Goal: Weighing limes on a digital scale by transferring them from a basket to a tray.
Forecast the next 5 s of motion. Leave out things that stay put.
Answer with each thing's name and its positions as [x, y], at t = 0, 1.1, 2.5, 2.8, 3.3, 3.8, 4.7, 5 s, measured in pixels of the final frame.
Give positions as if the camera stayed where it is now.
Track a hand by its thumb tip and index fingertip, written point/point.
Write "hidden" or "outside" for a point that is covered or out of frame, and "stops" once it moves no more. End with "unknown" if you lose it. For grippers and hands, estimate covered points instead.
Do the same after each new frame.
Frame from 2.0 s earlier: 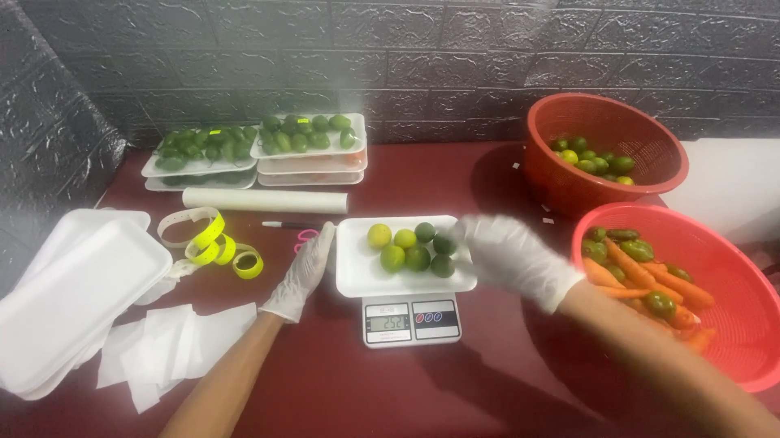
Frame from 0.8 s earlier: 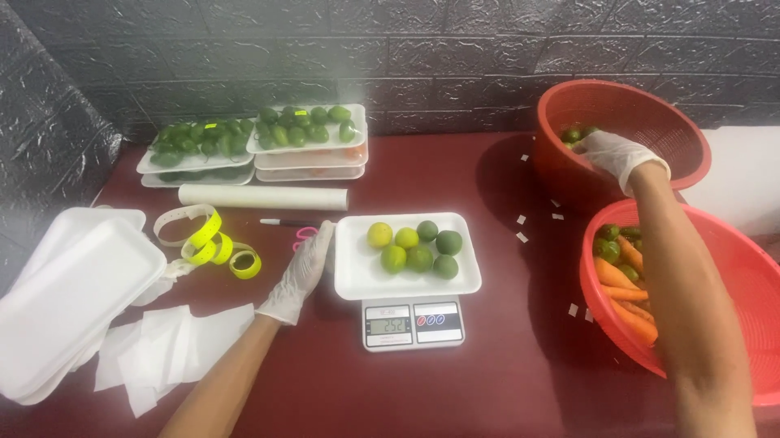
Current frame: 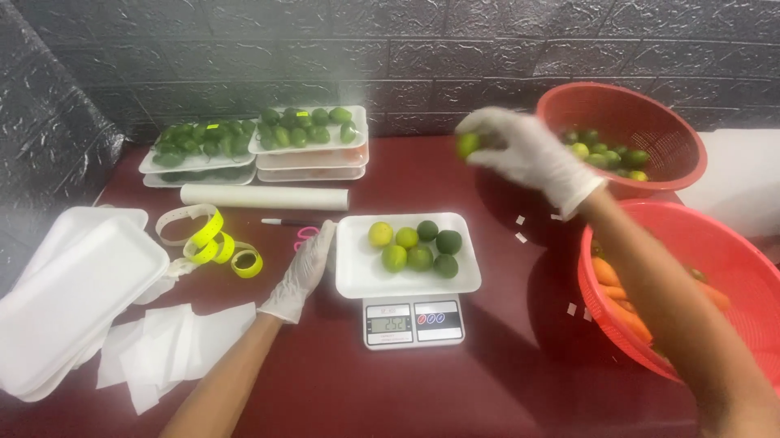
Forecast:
green lime: [469, 145] [370, 261] stops
dark green lime: hidden hidden hidden hidden [493, 127] [358, 225] [357, 244] [357, 244]
right hand: [468, 163]/[457, 126] [391, 222]/[384, 195] [576, 169]/[581, 177] [594, 157]/[578, 157] [494, 135]/[488, 117] [355, 243]/[351, 223] [435, 212]/[432, 191] [472, 208]/[462, 197]

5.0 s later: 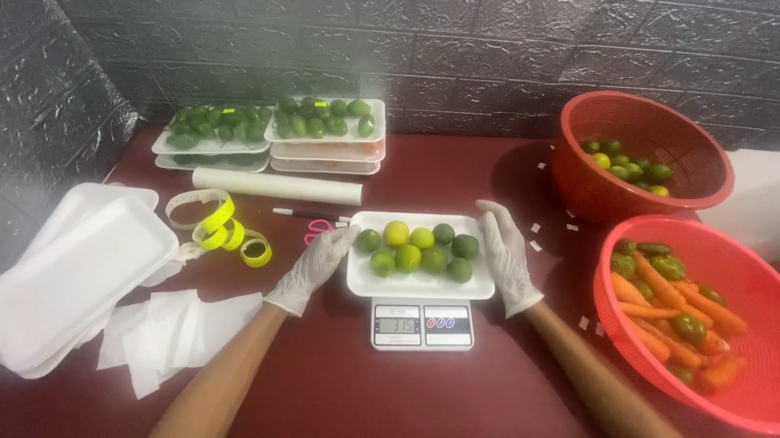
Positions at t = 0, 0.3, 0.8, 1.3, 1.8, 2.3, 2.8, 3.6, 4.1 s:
white foam tray of limes: [420, 255] [420, 255] [420, 255] [420, 255] [412, 249] [398, 240] [398, 232] stops
white digital scale: [422, 309] [422, 309] [422, 309] [422, 309] [422, 309] [422, 309] [422, 309] [447, 235] [452, 226]
green lime: [383, 263] [383, 263] [383, 263] [383, 263] [379, 265] [347, 244] [350, 239] [344, 248] [342, 245]
dark green lime: [368, 241] [368, 241] [368, 241] [368, 241] [361, 237] [345, 222] stops
left hand: [353, 232]/[360, 243] [353, 231]/[359, 249] [353, 234]/[363, 250] [346, 237]/[358, 252] [348, 222]/[369, 236] [324, 215]/[343, 225] [331, 201]/[356, 225] stops
right hand: [489, 212]/[479, 200] [488, 221]/[474, 210] [474, 223]/[464, 211] [470, 227]/[463, 213] [476, 234]/[474, 214] [465, 244]/[465, 213] [457, 285]/[459, 262] [420, 295]/[411, 277] [431, 300]/[441, 240]

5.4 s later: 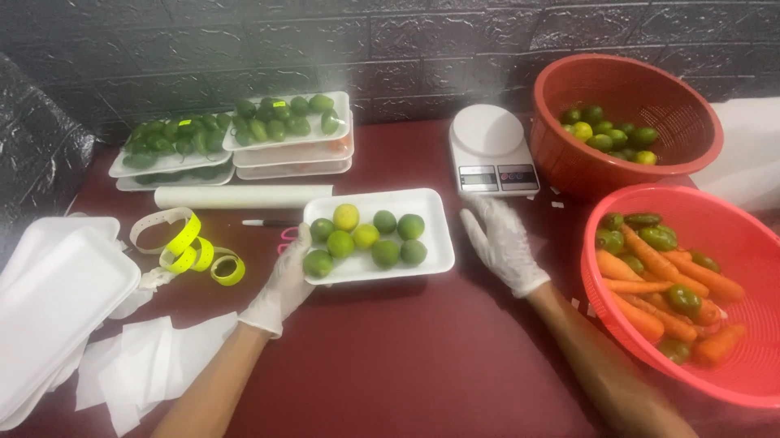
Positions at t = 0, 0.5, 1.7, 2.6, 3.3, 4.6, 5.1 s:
white foam tray of limes: [377, 235] [386, 251] [389, 264] [409, 269] [411, 258] [414, 216] [413, 215]
green lime: [318, 263] [342, 279] [358, 292] [422, 307] [428, 292] [431, 244] [431, 247]
dark green lime: [322, 230] [340, 242] [340, 277] [397, 307] [404, 297] [408, 248] [406, 248]
pink-handled scissors: [289, 240] [289, 240] hidden [285, 285] [290, 291] hidden [292, 303]
left hand: [291, 225]/[318, 239] [325, 234]/[345, 237] [335, 251]/[327, 261] [381, 317]/[353, 307] [388, 327]/[369, 299] [346, 270]/[343, 246] [298, 258]/[315, 234]
right hand: [464, 215]/[459, 193] [426, 246]/[431, 228] [433, 277]/[434, 222] [449, 244]/[448, 231] [448, 246]/[444, 227] [424, 273]/[429, 253] [423, 273]/[433, 243]

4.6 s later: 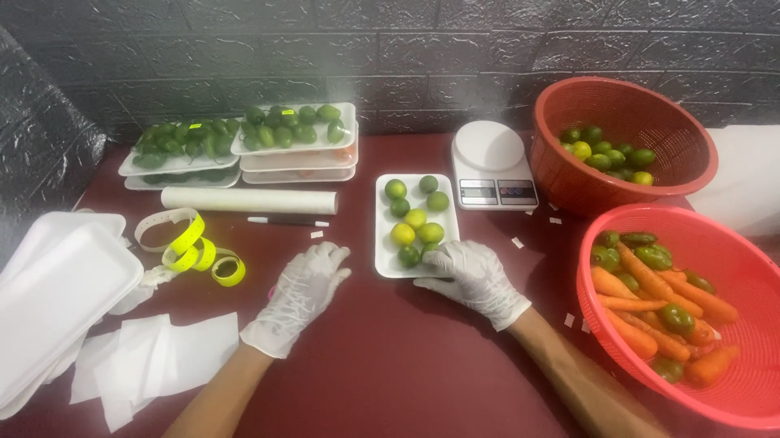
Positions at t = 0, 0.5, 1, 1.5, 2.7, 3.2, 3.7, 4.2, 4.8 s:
white foam tray of limes: [416, 225] [415, 224] [418, 226] [431, 243] [474, 277] [478, 273] [454, 266] [429, 259] [418, 229]
green lime: [431, 253] [432, 256] [432, 255] [448, 275] hidden [506, 308] [474, 303] [459, 291] [441, 257]
dark green lime: [408, 257] [407, 255] [409, 256] [423, 274] [471, 309] [478, 308] [445, 300] [430, 294] [417, 260]
pink-handled scissors: hidden [292, 305] [275, 289] stops
left hand: [346, 276]/[344, 252] [300, 262]/[318, 239] [376, 292]/[383, 259] [368, 289]/[384, 258] [358, 286]/[378, 257] [326, 258]/[334, 233] [378, 308]/[387, 267] [382, 309]/[391, 277] [376, 296]/[378, 264]
right hand: [423, 282]/[429, 262] [422, 282]/[433, 252] [449, 242]/[449, 219] [460, 264]/[458, 237] [482, 285]/[493, 256] [513, 284]/[533, 254] [476, 288]/[483, 264] [444, 313]/[466, 245] [429, 282]/[447, 241]

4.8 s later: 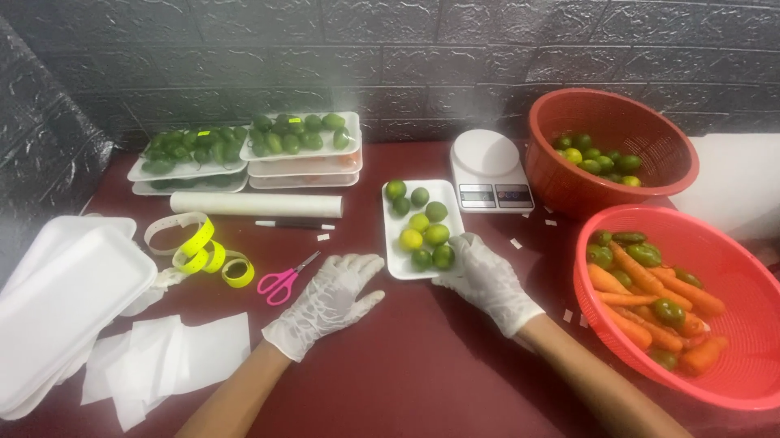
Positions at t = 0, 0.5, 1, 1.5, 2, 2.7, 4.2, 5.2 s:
white foam tray of limes: [423, 229] [413, 185] [407, 177] [413, 181] stops
green lime: [444, 257] [431, 209] [425, 199] stops
dark green lime: [422, 259] [409, 210] [404, 202] stops
roll of plastic wrap: [256, 204] [256, 204] [256, 204] [259, 204] [292, 193] [368, 215] [371, 206] [370, 200]
left hand: [382, 295]/[383, 265] [320, 248]/[311, 219] [323, 253]/[316, 225] [321, 250]/[312, 224] [322, 226]/[314, 215] [367, 268]/[356, 213] [350, 262]/[336, 219] [352, 259]/[333, 216]
right hand: [432, 281]/[449, 242] [424, 228]/[439, 201] [419, 208]/[438, 181] [319, 225]/[317, 190] [349, 221]/[352, 214] [349, 179]/[364, 153] [403, 149]/[421, 128] [428, 124]/[425, 134]

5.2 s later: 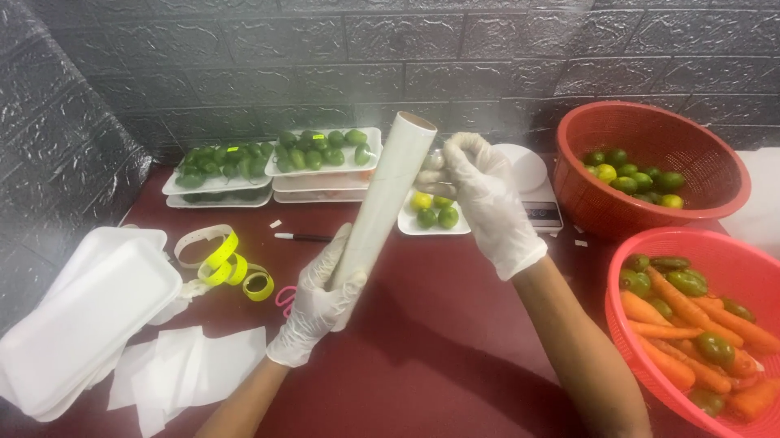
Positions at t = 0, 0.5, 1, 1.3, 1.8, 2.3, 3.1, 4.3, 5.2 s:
roll of plastic wrap: [381, 218] [373, 218] [368, 213] [364, 216] [350, 208] [346, 206] [348, 206] [328, 197] [343, 208]
left hand: [366, 276]/[348, 231] [362, 271]/[347, 227] [359, 267]/[337, 224] [356, 271]/[341, 226] [346, 262]/[330, 214] [353, 259]/[333, 210] [348, 258]/[331, 209] [325, 241]/[316, 203] [328, 239]/[330, 208]
right hand: [442, 142]/[439, 151] [431, 150]/[416, 153] [384, 192]/[394, 193] [399, 184]/[407, 184] [354, 235]/[359, 224] [352, 223]/[356, 225] [371, 206]/[372, 210] [351, 234]/[362, 210] [343, 249]/[352, 255]

